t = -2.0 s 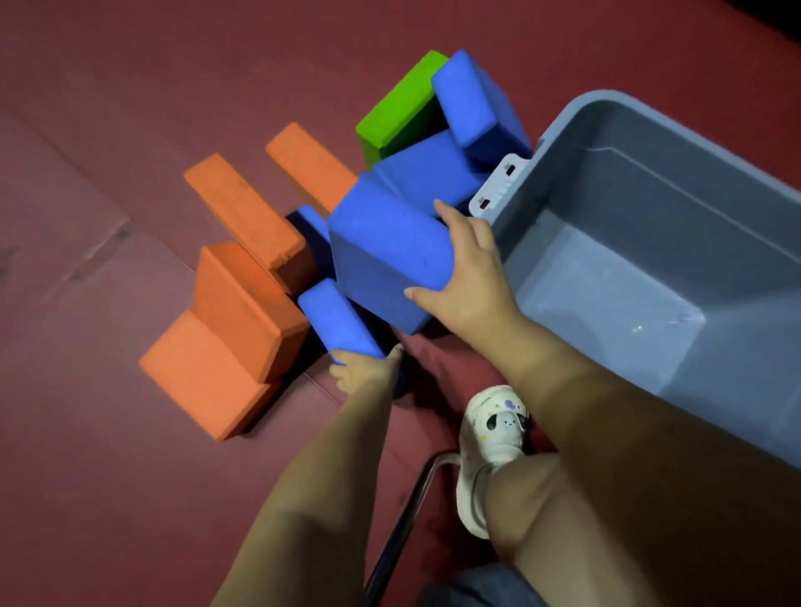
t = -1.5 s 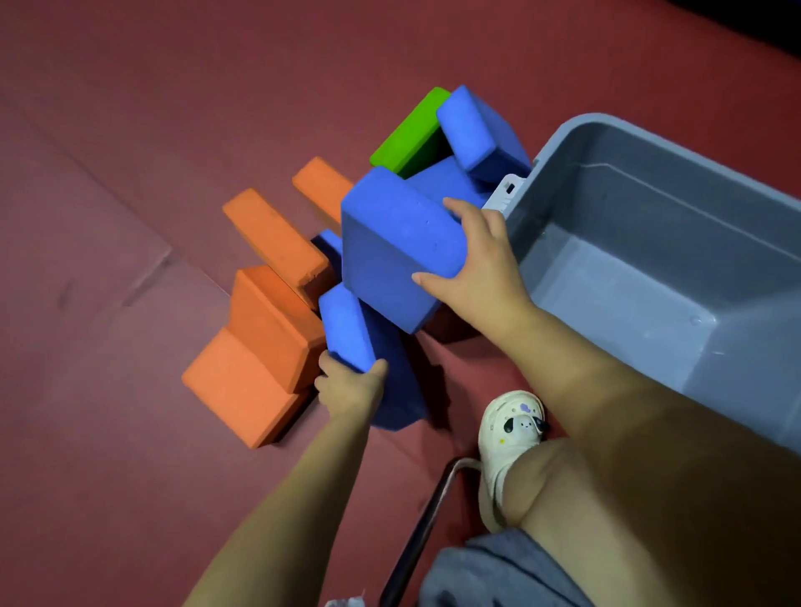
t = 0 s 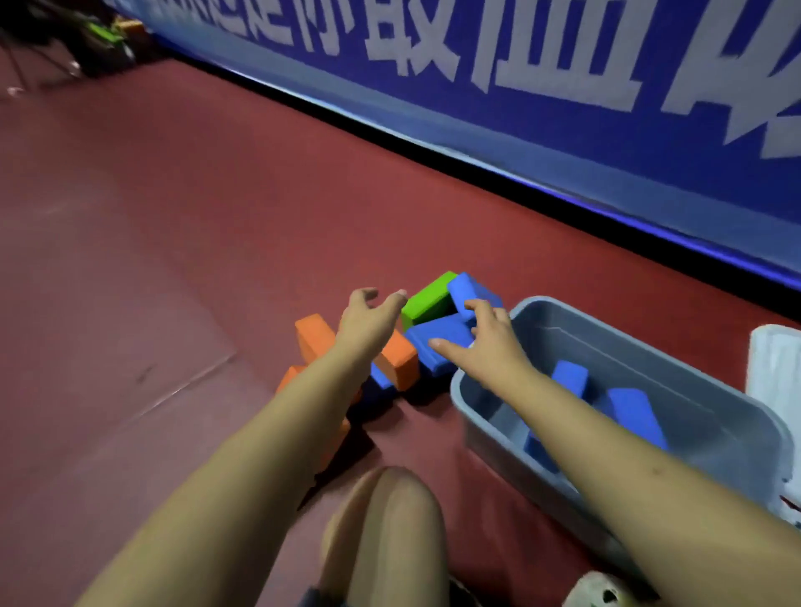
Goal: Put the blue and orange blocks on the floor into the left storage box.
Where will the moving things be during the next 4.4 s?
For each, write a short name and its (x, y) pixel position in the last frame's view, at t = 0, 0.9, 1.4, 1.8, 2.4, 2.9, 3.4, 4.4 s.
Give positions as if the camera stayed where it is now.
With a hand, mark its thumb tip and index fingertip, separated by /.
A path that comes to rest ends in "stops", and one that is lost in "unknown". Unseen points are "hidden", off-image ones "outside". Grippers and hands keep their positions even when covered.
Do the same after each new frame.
orange foam block: (293, 379) (306, 401) (291, 431) (278, 417) (363, 317) (546, 373) (524, 376) (524, 376)
orange foam block: (315, 338) (324, 351) (327, 373) (328, 369) (432, 277) (595, 365) (613, 417) (613, 417)
orange foam block: (333, 442) (333, 442) (333, 442) (333, 442) (333, 442) (333, 442) (333, 442) (244, 485)
left hand: (401, 286)/(377, 287) (339, 413)/(307, 393) (323, 436)/(313, 426) (302, 423)/(286, 404) (378, 322)/(341, 294) (597, 342)/(558, 305) (381, 342)/(364, 321) (221, 450)/(200, 486)
right hand: (429, 344)/(461, 305) (327, 377)/(353, 346) (331, 386)/(350, 358) (332, 378)/(352, 349) (446, 327)/(479, 281) (629, 415)/(674, 384) (421, 378)/(449, 358) (304, 437)/(322, 436)

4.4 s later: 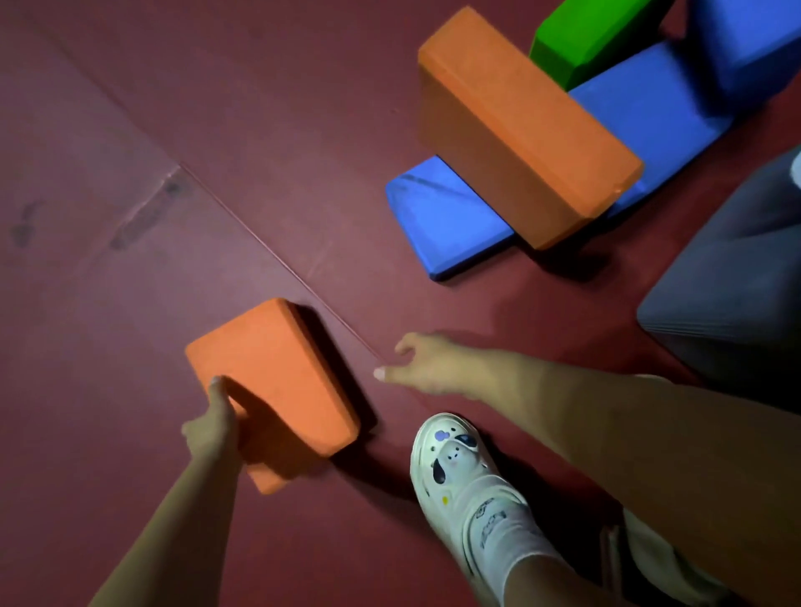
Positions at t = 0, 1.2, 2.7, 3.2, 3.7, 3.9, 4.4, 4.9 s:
orange foam block: (273, 390) (432, 225) outside stops
orange foam block: (526, 128) (528, 138) outside outside stops
blue foam block with a dark scratch: (448, 215) (448, 215) (448, 215) (448, 215) (469, 199) (474, 197) (448, 166) outside
left hand: (215, 377)/(204, 423) (526, 239)/(390, 240) unknown
right hand: (373, 372)/(396, 349) (622, 238)/(736, 85) unknown

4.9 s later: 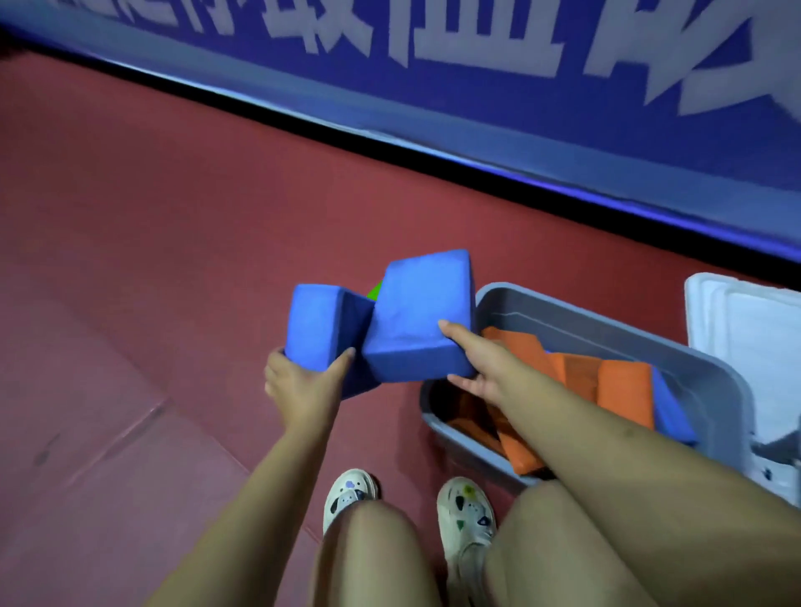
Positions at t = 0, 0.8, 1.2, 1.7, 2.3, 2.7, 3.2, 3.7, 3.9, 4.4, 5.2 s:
blue foam block with a dark scratch: (328, 335) (567, 384) (540, 411) stops
blue foam block: (421, 315) (638, 359) (605, 377) (628, 381) stops
blue foam block: (428, 296) (428, 296) (428, 296) (428, 296) (426, 292) (419, 271) (520, 217) (688, 322) (714, 358) (681, 398) (713, 382)
green foam block: (374, 292) (374, 292) (374, 292) (374, 292) (386, 300) (379, 299) (429, 243) (586, 262) (566, 265) (524, 301) (502, 305)
left hand: (351, 348)/(293, 350) (550, 446)/(577, 386) (514, 361)/(519, 361) (377, 313)/(364, 307) (382, 317)/(351, 298) (379, 309)/(354, 301) (417, 257)/(386, 222) (589, 299)/(543, 227) (554, 296)/(521, 245) (526, 316)/(508, 272) (616, 229)/(583, 228)
right hand: (435, 320)/(447, 330) (637, 449)/(698, 369) (603, 422)/(636, 365) (430, 309)/(455, 275) (409, 323)/(418, 276) (422, 293)/(421, 246) (534, 248)/(528, 175) (709, 388)/(750, 289) (712, 407)/outside (669, 470)/(740, 393) (707, 393)/(747, 347)

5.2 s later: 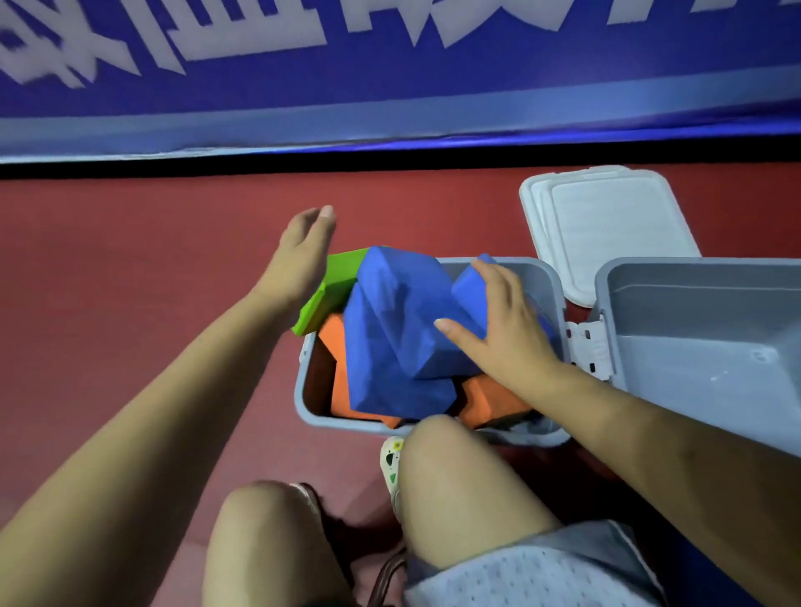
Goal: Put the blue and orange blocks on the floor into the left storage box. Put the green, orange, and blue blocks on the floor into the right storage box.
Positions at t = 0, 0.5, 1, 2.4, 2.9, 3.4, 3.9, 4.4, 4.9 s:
blue foam block: (482, 294) (504, 305) stops
green foam block: hidden outside outside outside outside outside outside outside (725, 387)
orange foam block: hidden hidden outside outside outside outside outside outside (752, 355)
left hand: (325, 207)/(320, 209) (483, 345)/(472, 276) outside outside outside outside outside outside outside
right hand: (436, 319)/(473, 263) (551, 417)/(613, 354) outside outside outside outside outside outside outside

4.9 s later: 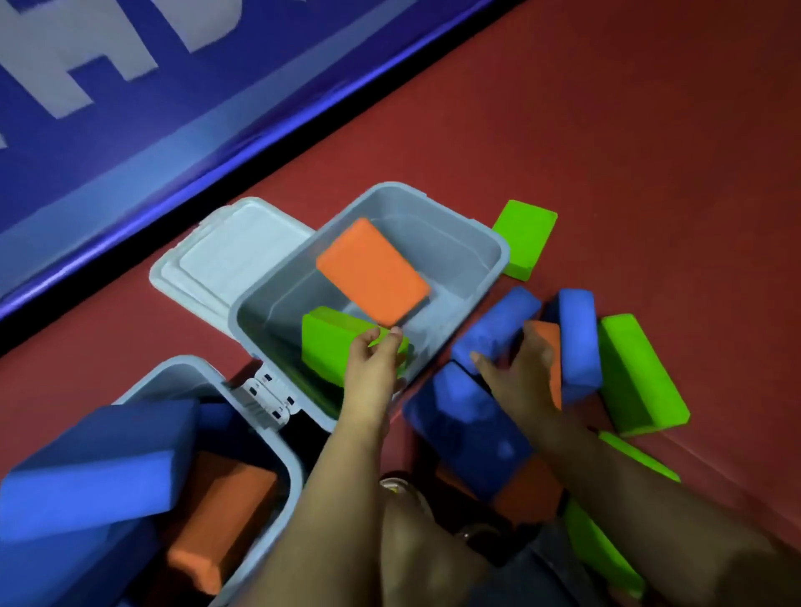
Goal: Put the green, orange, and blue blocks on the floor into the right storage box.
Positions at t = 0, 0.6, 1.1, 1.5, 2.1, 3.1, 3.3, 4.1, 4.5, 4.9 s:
green foam block: (344, 347) (396, 331) stops
blue foam block: (466, 428) (466, 428) (474, 423) (480, 395) (471, 418) (470, 410) (484, 392) (362, 330) (322, 356) (322, 356)
orange foam block: (546, 357) (546, 357) (546, 357) (546, 357) (546, 357) (548, 368) (563, 359) (411, 280) (395, 252) (395, 252)
left hand: (396, 332)/(386, 329) (469, 359)/(469, 366) (459, 365)/(456, 373) (502, 395)/(475, 364) (482, 383)/(453, 393) (473, 368)/(450, 361) (477, 357)/(463, 354) (335, 291)/(343, 300) (425, 314)/(425, 321) (495, 311)/(496, 318)
right hand: (471, 356)/(521, 329) (497, 433)/(508, 453) (483, 429)/(491, 443) (470, 404)/(496, 406) (452, 445)/(485, 410) (543, 386)/(588, 391) (569, 378)/(613, 384) (432, 311)/(460, 277) (514, 356)/(538, 341) (569, 382)/(618, 382)

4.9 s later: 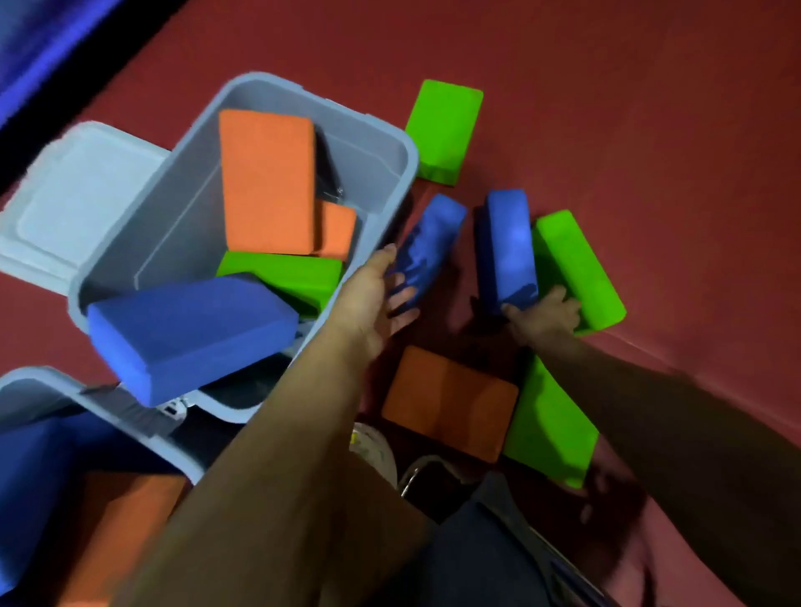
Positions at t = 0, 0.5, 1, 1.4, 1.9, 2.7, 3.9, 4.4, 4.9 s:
blue foam block: (507, 250) (502, 243) (480, 270) (429, 314) (442, 272) (372, 205) (199, 257) stops
green foam block: (578, 269) (578, 269) (578, 269) (578, 269) (563, 265) (524, 198) (231, 214) stops
orange foam block: (451, 403) (451, 403) (451, 403) (451, 403) (451, 403) (451, 403) (451, 403) (426, 393) (410, 347)
left hand: (395, 249)/(403, 255) (418, 270)/(416, 274) (436, 262)/(430, 273) (459, 302)/(400, 303) (461, 300)/(411, 255) (406, 232)/(326, 209) (395, 288)/(392, 304) (388, 293)/(382, 296) (420, 337)/(385, 275)
right hand: (502, 307)/(554, 296) (490, 297)/(536, 292) (459, 312)/(505, 291) (417, 386)/(449, 334) (567, 313)/(618, 287) (494, 279)/(550, 271) (447, 393)/(472, 355) (429, 393)/(451, 349) (454, 380)/(463, 323)

